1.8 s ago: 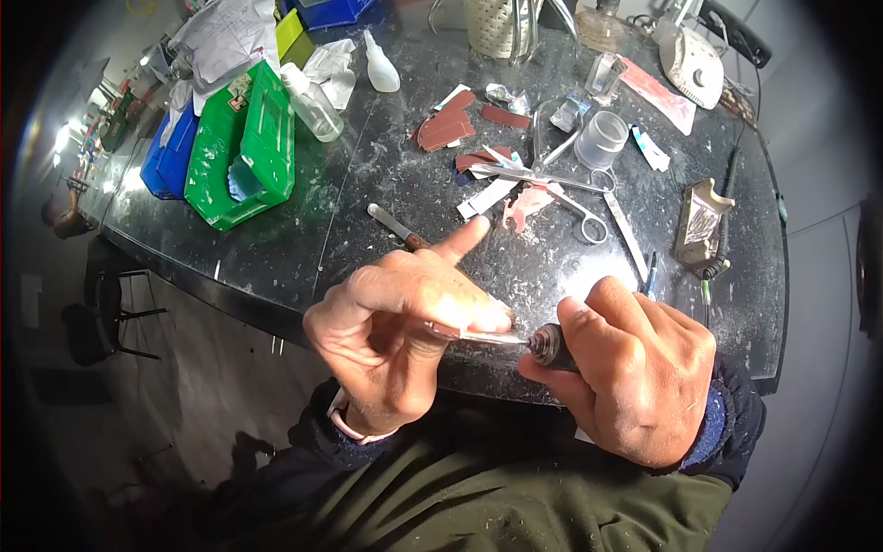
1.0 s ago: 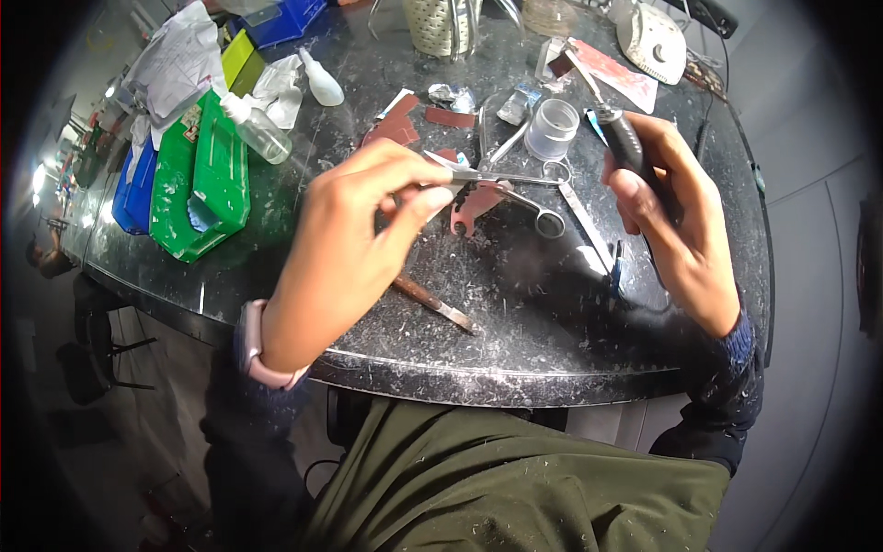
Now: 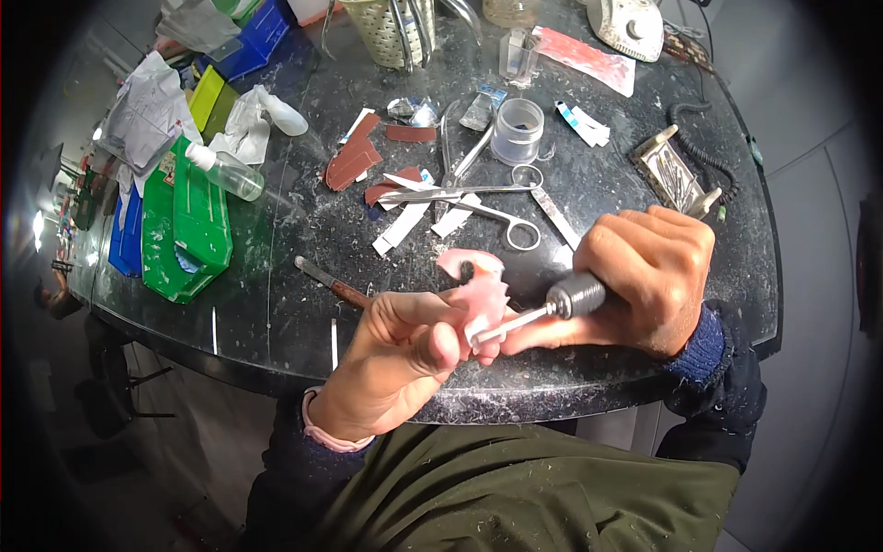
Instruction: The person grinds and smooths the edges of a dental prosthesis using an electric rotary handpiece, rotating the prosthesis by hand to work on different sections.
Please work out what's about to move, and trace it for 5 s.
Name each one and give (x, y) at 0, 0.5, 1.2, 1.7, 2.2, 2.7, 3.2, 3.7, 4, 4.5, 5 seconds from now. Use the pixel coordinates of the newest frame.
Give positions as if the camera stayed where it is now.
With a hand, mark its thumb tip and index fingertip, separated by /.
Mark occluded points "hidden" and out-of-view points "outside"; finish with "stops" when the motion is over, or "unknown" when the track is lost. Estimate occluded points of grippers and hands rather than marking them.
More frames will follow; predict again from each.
pink dental prosthesis: (477, 293) (466, 308) (468, 318) (440, 328) (442, 321) (443, 314) (439, 329) (434, 343) (439, 349) (438, 317) (457, 357)
left hand: (431, 351)/(476, 294) (445, 345)/(480, 323) (443, 331)/(489, 330) (443, 373)/(459, 338) (455, 365)/(471, 323) (437, 372)/(469, 308) (454, 358)/(462, 303) (408, 356)/(465, 335) (435, 384)/(471, 336) (447, 362)/(476, 282) (460, 376)/(463, 350)
right hand: (510, 324)/(619, 279) (511, 328)/(632, 279) (512, 348)/(636, 282) (507, 349)/(627, 278) (507, 344)/(621, 279) (511, 337)/(624, 282) (507, 342)/(628, 278) (512, 342)/(630, 287) (505, 345)/(627, 283) (528, 338)/(624, 285) (517, 366)/(612, 285)

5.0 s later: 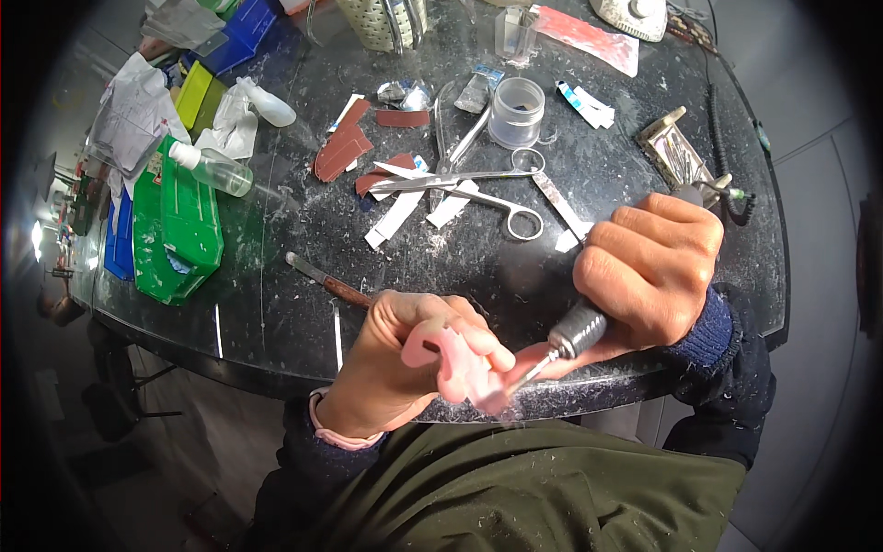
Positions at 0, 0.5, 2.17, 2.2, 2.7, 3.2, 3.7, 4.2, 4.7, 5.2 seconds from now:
dark grey rotary handpiece: (614, 291) (615, 298) (613, 314) (613, 312) (611, 314) (612, 309) (617, 305) (617, 304) stops
pink dental prosthesis: (454, 363) (455, 364) (462, 410) (462, 412) (463, 422) (467, 424) (462, 401) (464, 409) (440, 404) (434, 421)
left hand: (458, 382)/(461, 354) (458, 380)/(467, 351) (468, 411)/(472, 384) (467, 412)/(472, 384) (474, 414)/(473, 395) (479, 411)/(468, 399) (473, 391)/(475, 371) (476, 392)/(472, 379) (473, 365)/(455, 377) (478, 373)/(453, 393)
right hand: (520, 365)/(622, 280) (592, 322)/(609, 280) (596, 321)/(604, 295) (596, 321)/(604, 295) (593, 326)/(601, 295) (595, 320)/(601, 291) (554, 343)/(613, 292) (583, 318)/(611, 291) (563, 317)/(622, 281) (523, 332)/(613, 283)

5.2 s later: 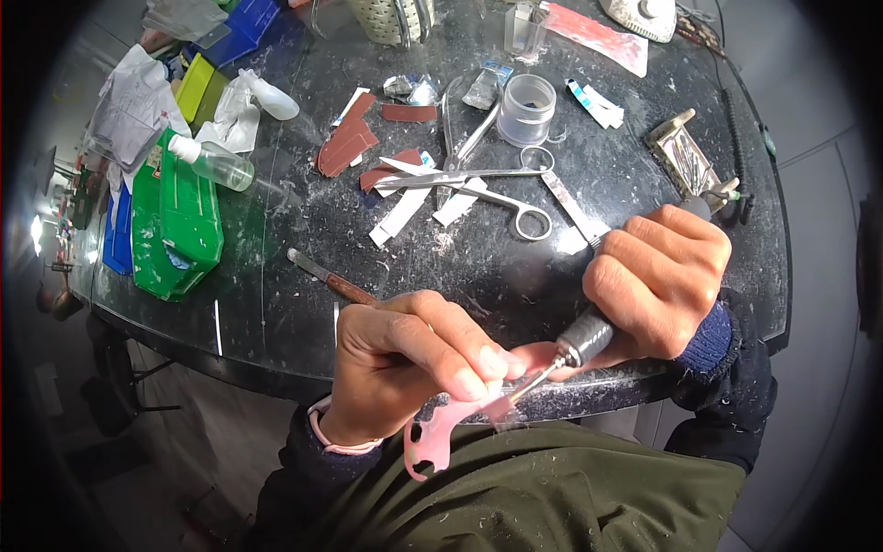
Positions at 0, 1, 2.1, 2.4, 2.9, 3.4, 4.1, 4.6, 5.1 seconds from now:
dark grey rotary handpiece: (620, 304) (620, 297) (631, 335) (623, 327) (619, 319) (618, 335) (616, 285) (620, 301) (618, 303)
pink dental prosthesis: (441, 425) (442, 416) (495, 312) (489, 300) (509, 327) (508, 336) (507, 385) (507, 397) (504, 402)
left hand: (486, 376)/(461, 396) (479, 367)/(461, 391) (378, 319)/(453, 273) (443, 347)/(463, 309) (494, 366)/(484, 338) (491, 377)/(473, 344) (489, 374)/(499, 371) (502, 379)/(502, 381) (515, 375)/(505, 385)
right hand: (531, 333)/(621, 286) (605, 323)/(619, 285) (578, 303)/(560, 290) (574, 295)/(557, 284) (541, 297)/(528, 256) (562, 315)/(543, 293) (547, 366)/(609, 268) (575, 325)/(612, 280) (571, 338)/(603, 274)

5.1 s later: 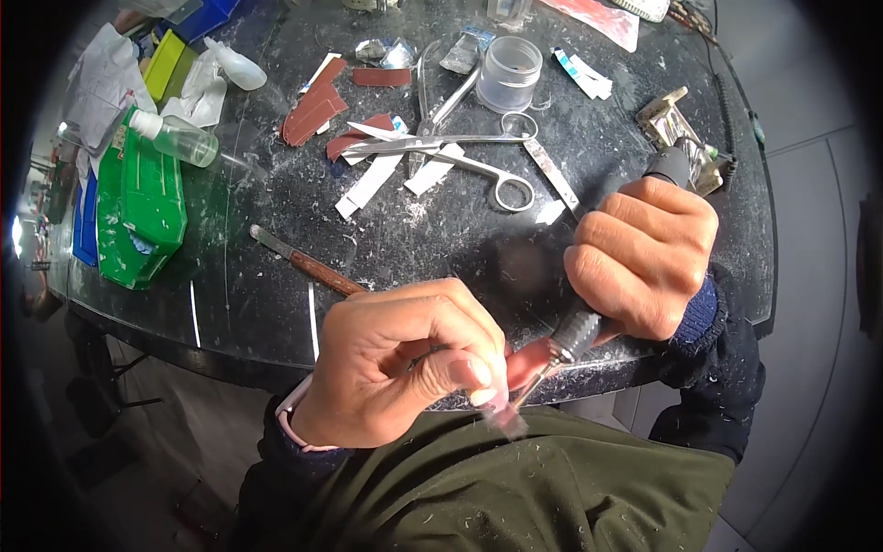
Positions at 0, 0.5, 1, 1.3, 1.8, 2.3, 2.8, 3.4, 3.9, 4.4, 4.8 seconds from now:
pink dental prosthesis: (488, 392) (487, 389) (490, 387) (489, 391) (488, 389) (491, 387) (484, 377) (478, 374) (483, 374) stops
left hand: (500, 362)/(488, 372) (493, 351)/(471, 374) (489, 361)/(482, 371) (491, 366)/(484, 370) (493, 357)/(484, 372) (500, 354)/(489, 370) (485, 337)/(480, 361) (460, 337)/(471, 356) (459, 345)/(473, 355) (477, 356)/(475, 365) (489, 351)/(480, 363)
right hand: (558, 320)/(594, 250) (578, 294)/(596, 243) (570, 314)/(599, 248) (562, 316)/(598, 246) (552, 317)/(592, 249) (559, 307)/(593, 245) (559, 305)/(593, 247) (554, 316)/(596, 239) (555, 331)/(600, 246) (547, 323)/(600, 244) (552, 317)/(591, 246)

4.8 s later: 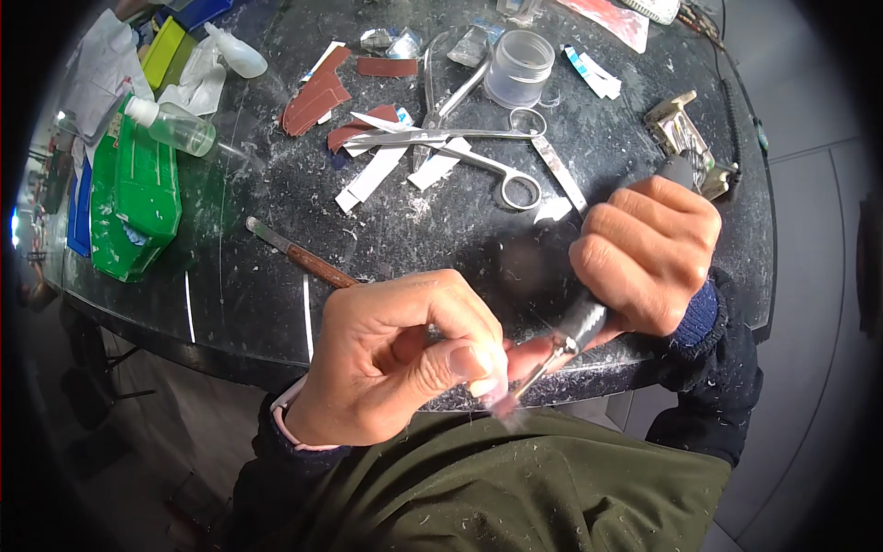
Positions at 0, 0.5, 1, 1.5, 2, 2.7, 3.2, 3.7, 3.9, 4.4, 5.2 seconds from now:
dark grey rotary handpiece: (614, 275) (616, 276) (641, 234) (619, 309) (619, 313) (624, 293) (629, 295) (628, 301) (625, 299) (625, 299) (635, 270)
pink dental prosthesis: (490, 385) (491, 386) (491, 345) (483, 308) (506, 282) (450, 411) (433, 422) (421, 424) (420, 422) (421, 419) (471, 328)
left hand: (496, 356)/(486, 367) (495, 357)/(485, 367) (445, 325)/(474, 327) (423, 298)/(458, 289) (471, 358)/(471, 339) (499, 398)/(437, 376) (433, 439)/(478, 348) (398, 422)/(438, 360) (409, 420)/(456, 378) (428, 442)/(449, 381) (497, 385)/(484, 376)
right hand: (557, 320)/(599, 249) (576, 300)/(601, 249) (542, 330)/(635, 217) (539, 291)/(526, 271) (533, 268)/(524, 298) (557, 320)/(611, 259) (560, 330)/(615, 257) (553, 345)/(613, 264) (547, 348)/(606, 263) (542, 356)/(608, 267) (539, 363)/(635, 244)

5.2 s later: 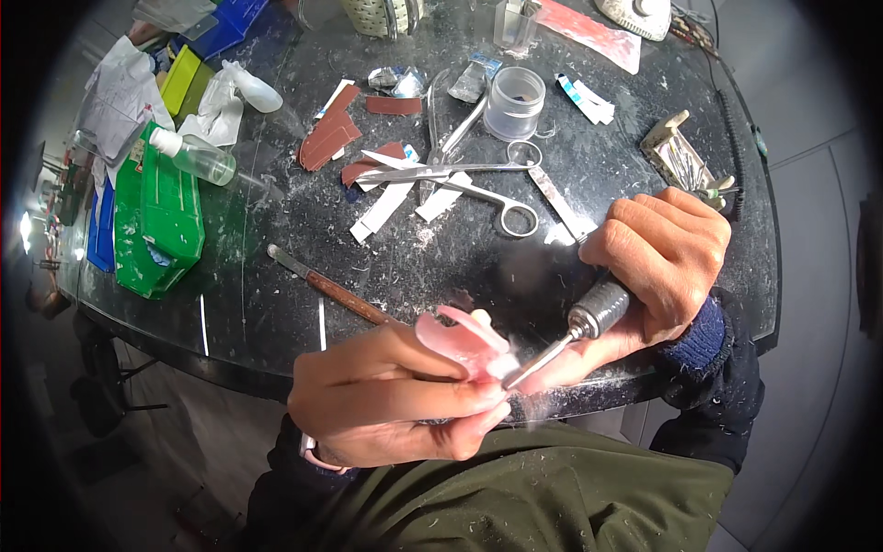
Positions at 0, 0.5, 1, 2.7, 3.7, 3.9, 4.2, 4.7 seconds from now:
dark grey rotary handpiece: (622, 288) (611, 293) (602, 295) (638, 336) (621, 282) (628, 279) stops
pink dental prosthesis: (469, 345) (482, 350) (472, 352) (489, 250) (543, 300) stops
left hand: (494, 397)/(480, 388) (479, 394)/(496, 384) (481, 396)/(493, 384) (516, 345)/(530, 293) (506, 374)/(501, 321) (504, 366)/(507, 322) (513, 373)/(505, 327) (515, 381)/(503, 326)
right hand: (535, 378)/(622, 265) (526, 371)/(619, 272) (519, 376)/(611, 275) (533, 316)/(552, 268) (523, 351)/(605, 280) (523, 352)/(603, 273) (520, 353)/(608, 274) (523, 361)/(615, 275)

